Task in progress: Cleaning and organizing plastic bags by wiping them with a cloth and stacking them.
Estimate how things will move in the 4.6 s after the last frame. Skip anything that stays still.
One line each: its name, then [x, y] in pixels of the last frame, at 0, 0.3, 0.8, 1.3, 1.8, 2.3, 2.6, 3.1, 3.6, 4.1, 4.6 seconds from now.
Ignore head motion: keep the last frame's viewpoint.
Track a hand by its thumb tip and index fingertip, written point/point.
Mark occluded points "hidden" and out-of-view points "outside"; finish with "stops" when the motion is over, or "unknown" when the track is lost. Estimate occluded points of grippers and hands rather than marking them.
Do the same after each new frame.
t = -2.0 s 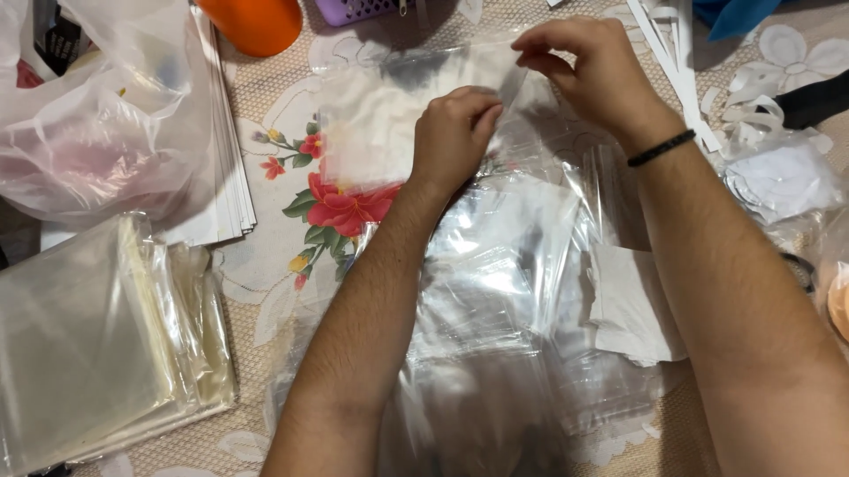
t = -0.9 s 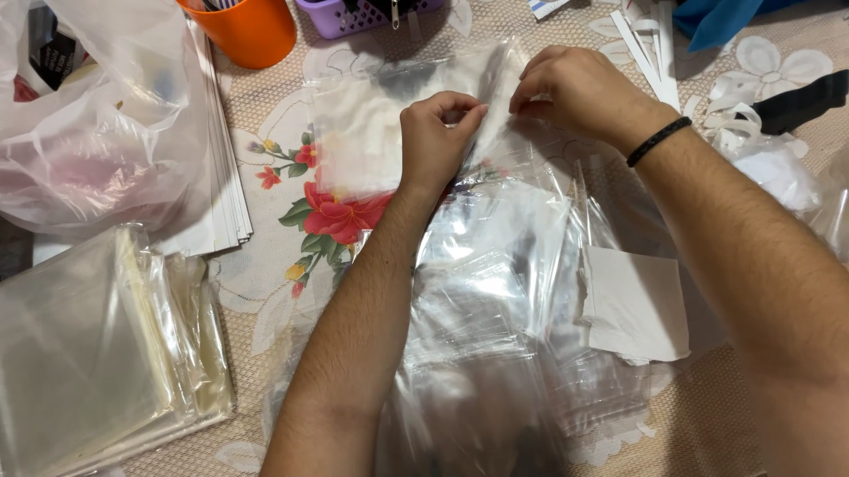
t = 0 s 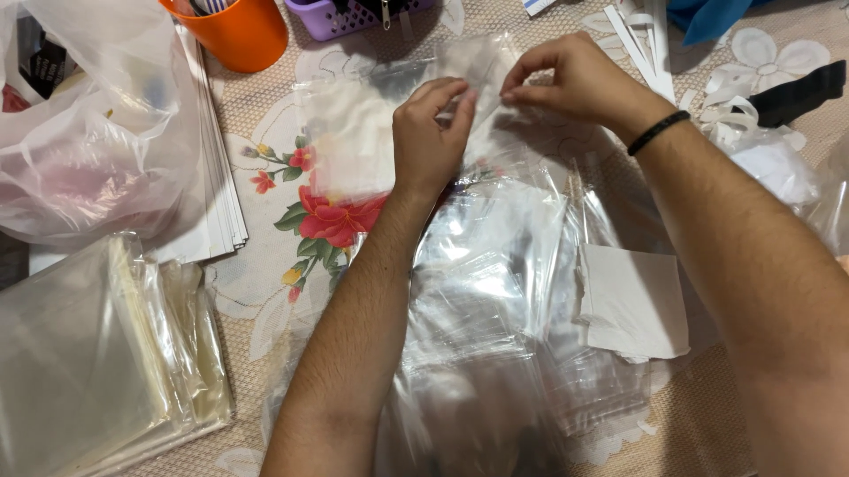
left hand: [474, 97]/[470, 84] [472, 101]/[474, 97] [459, 96]/[461, 99] [460, 98]/[461, 100] [446, 116]/[471, 88] [489, 130]/[482, 117] [460, 121]/[479, 110] [486, 113]/[484, 111] [467, 106]/[470, 105] [437, 114]/[461, 89] [490, 130]/[482, 104]
right hand: [503, 97]/[503, 92] [486, 75]/[484, 71] [516, 136]/[496, 101] [515, 144]/[498, 124] [501, 124]/[495, 113] [500, 82]/[494, 76] [531, 155]/[505, 124] [516, 108]/[513, 103] [507, 89]/[507, 59] [523, 130]/[506, 103] [496, 81]/[493, 72]

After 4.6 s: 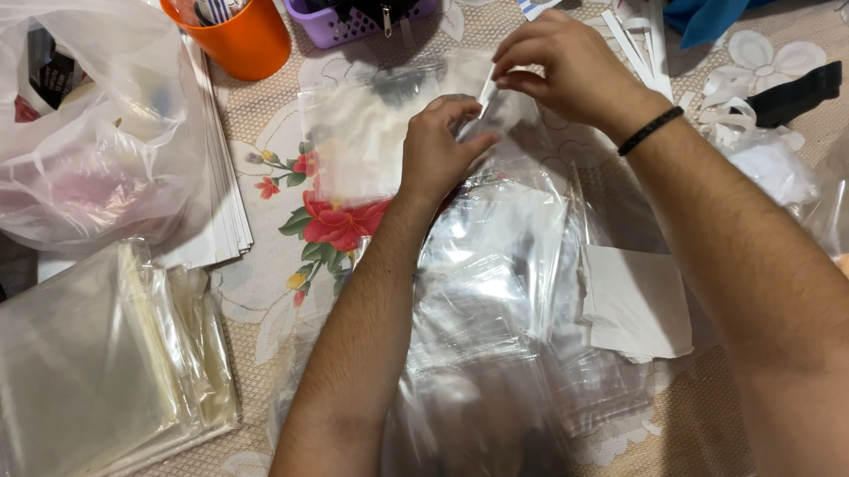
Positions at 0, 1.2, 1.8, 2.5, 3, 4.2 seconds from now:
left hand: [491, 134]/[484, 108] [496, 113]/[486, 123] [474, 116]/[478, 115] [475, 114]/[483, 106] [447, 112]/[412, 63] [481, 127]/[486, 114]
right hand: [497, 86]/[493, 77] [501, 105]/[510, 97] [510, 92]/[501, 82] [497, 78]/[502, 76] [530, 153]/[511, 120] [511, 141]/[499, 117]

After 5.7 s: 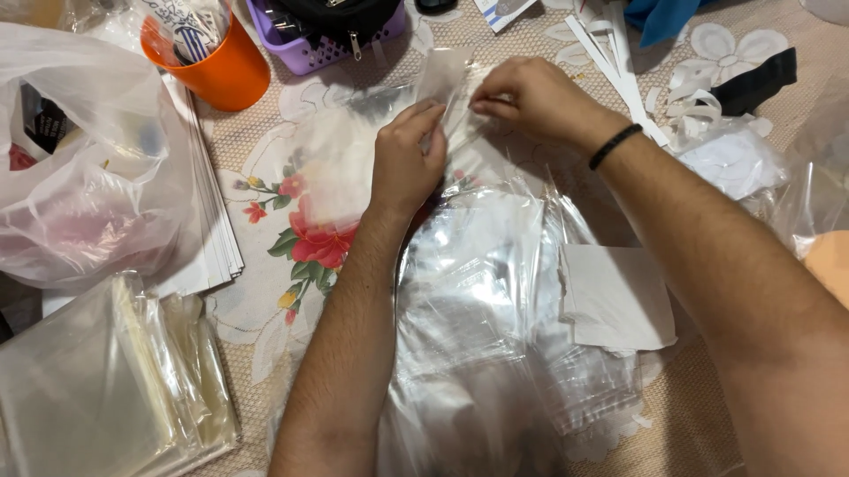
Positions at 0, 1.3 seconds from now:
left hand: [437, 132]/[446, 106] [410, 99]/[430, 115]
right hand: [473, 112]/[473, 109] [502, 58]/[490, 125]

